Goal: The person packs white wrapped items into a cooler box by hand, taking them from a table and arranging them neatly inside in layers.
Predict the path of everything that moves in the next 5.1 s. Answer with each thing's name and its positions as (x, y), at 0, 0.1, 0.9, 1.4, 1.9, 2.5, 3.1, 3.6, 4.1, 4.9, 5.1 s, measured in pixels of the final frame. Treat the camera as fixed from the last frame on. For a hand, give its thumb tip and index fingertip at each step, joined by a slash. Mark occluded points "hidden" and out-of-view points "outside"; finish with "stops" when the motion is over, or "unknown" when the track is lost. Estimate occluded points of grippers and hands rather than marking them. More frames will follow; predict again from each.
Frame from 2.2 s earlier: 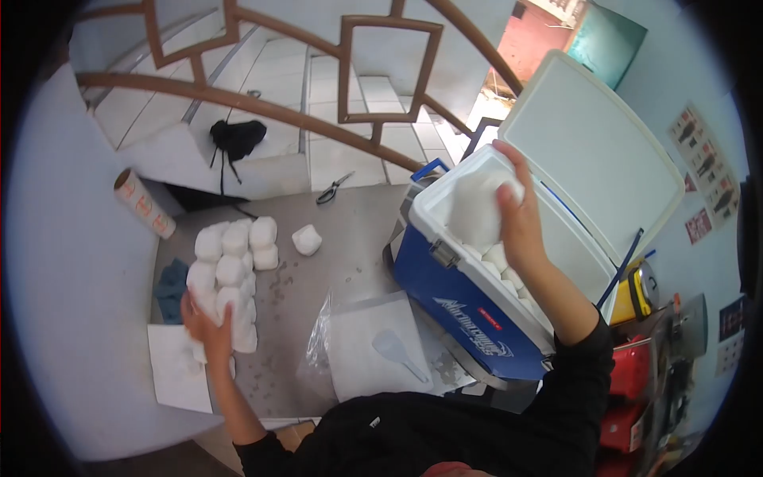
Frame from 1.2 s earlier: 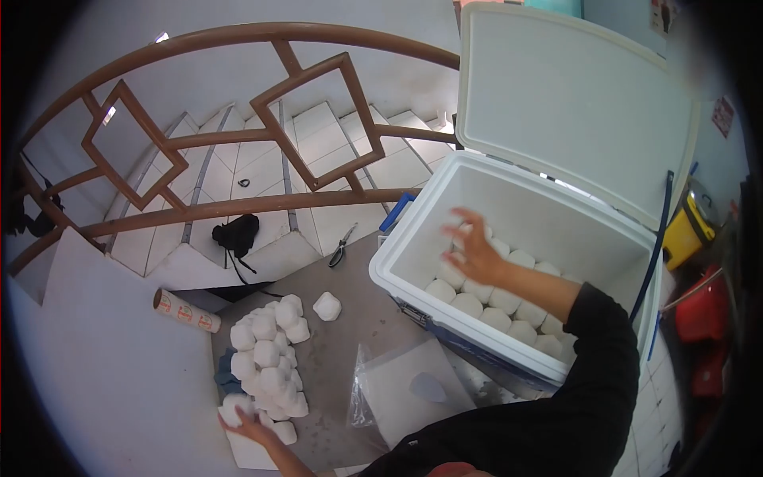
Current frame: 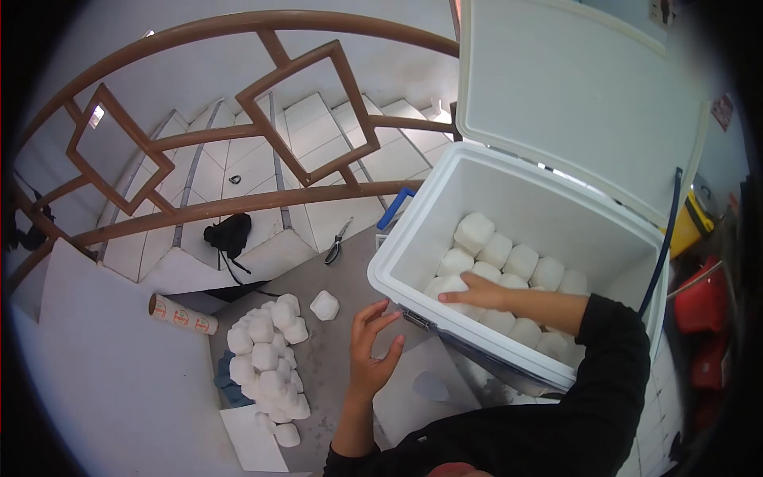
white wrapped bun: (453, 293) (453, 292) (457, 265) (464, 267) (453, 262) stops
white wrapped bun: (286, 434) (286, 434) (286, 433) (287, 429) (305, 424) (468, 229) (448, 267) (438, 285) stops
white wrapped bun: hidden hidden hidden hidden (266, 422) (266, 422) (266, 422) (257, 418) (248, 424) (353, 361) (417, 387)
left hand: (404, 337)/(397, 315) (384, 343)/(379, 325) (299, 435)/(273, 431) (297, 429)/(273, 428) (311, 421)/(292, 421) (441, 308)/(389, 273) (300, 413)/(274, 418) (271, 419)/(244, 418) (257, 418)/(240, 419) (332, 386)/(350, 328) (384, 377)/(426, 341)
right hand: (440, 297)/(450, 281) (442, 298)/(456, 281) (470, 284)/(461, 248) (458, 284)/(465, 256) (453, 282)/(444, 255) (455, 243)/(459, 211) (461, 302)/(451, 290) (446, 268)/(422, 254) (465, 293)/(461, 284) (471, 275)/(456, 260) (425, 397)/(387, 434)

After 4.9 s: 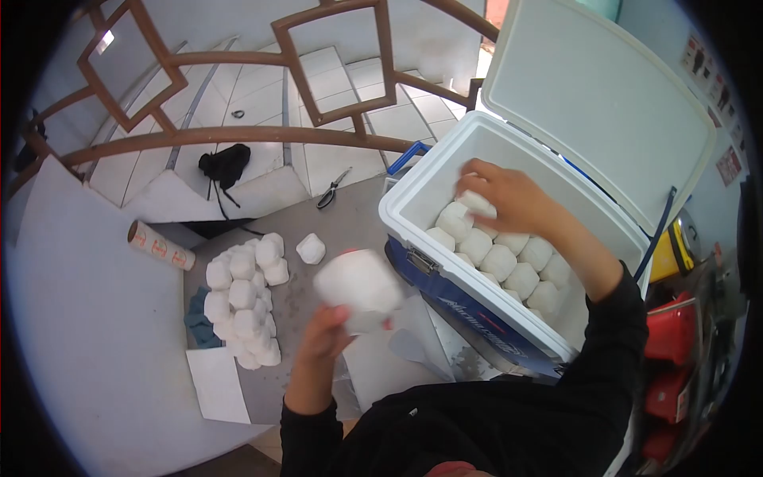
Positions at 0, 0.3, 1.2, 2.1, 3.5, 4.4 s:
white wrapped bun: (358, 290) (425, 321) (487, 215) hidden hidden (480, 236)
white wrapped bun: hidden hidden (259, 342) (366, 310) hidden (479, 260)
white wrapped bun: hidden hidden hidden (252, 348) (474, 265) (498, 212)
left hand: (338, 310)/(358, 255) (397, 303)/(436, 276) (271, 338)/(241, 342) (316, 347)/(277, 308) (331, 318)/(372, 277) (287, 358)/(256, 352)
right hand: (481, 224)/(471, 206) (437, 328)/(400, 363) (504, 222)/(476, 218) (417, 299)/(372, 295) (472, 293)/(430, 264) (501, 243)/(479, 248)

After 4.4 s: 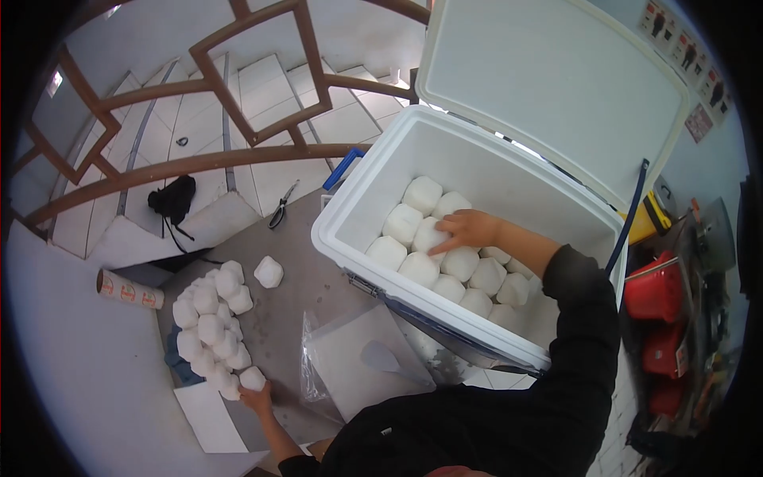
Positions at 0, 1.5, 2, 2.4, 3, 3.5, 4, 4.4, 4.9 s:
white wrapped bun: (252, 379) (478, 228) stops
white wrapped bun: hidden hidden (198, 363) (180, 331) (429, 270) (463, 261) stops
white wrapped bun: hidden hidden hidden hidden hidden (202, 337) (189, 339) (453, 260) (464, 296)
left hand: (267, 384)/(236, 383) (260, 374)/(236, 374) (212, 359)/(178, 374) (200, 332)/(168, 325) (275, 355)/(215, 309) (215, 354)/(179, 338) (212, 352)/(168, 326) (260, 337)/(209, 297) (210, 346)/(189, 343)
right hand: (458, 243)/(434, 252) (489, 243)/(463, 239) (483, 225)/(469, 222) (366, 298)/(353, 281) (445, 293)/(409, 285) (479, 264)/(448, 266) (371, 298)/(353, 250) (444, 294)/(458, 233) (463, 300)/(482, 290)

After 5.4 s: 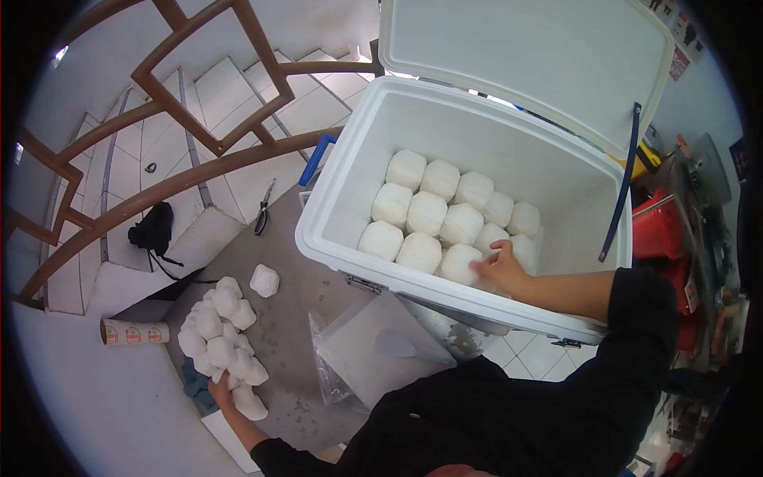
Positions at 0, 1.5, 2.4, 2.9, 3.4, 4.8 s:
white wrapped bun: (223, 377) (508, 205) stops
white wrapped bun: hidden (278, 411) (439, 323) (496, 240) (501, 245) (501, 245)
white wrapped bun: hidden (285, 388) (285, 388) (286, 378) (283, 354) (491, 279)
left hand: (227, 371)/(216, 370) (308, 398)/(274, 395) (463, 370)/(420, 367) (309, 378)/(280, 365) (292, 372)/(267, 346) (282, 398)/(261, 400)
right hand: (472, 269)/(486, 252) (515, 197)/(530, 198) (434, 353)/(427, 285) (494, 227)/(508, 230) (457, 223)/(468, 193) (511, 253)/(520, 269)

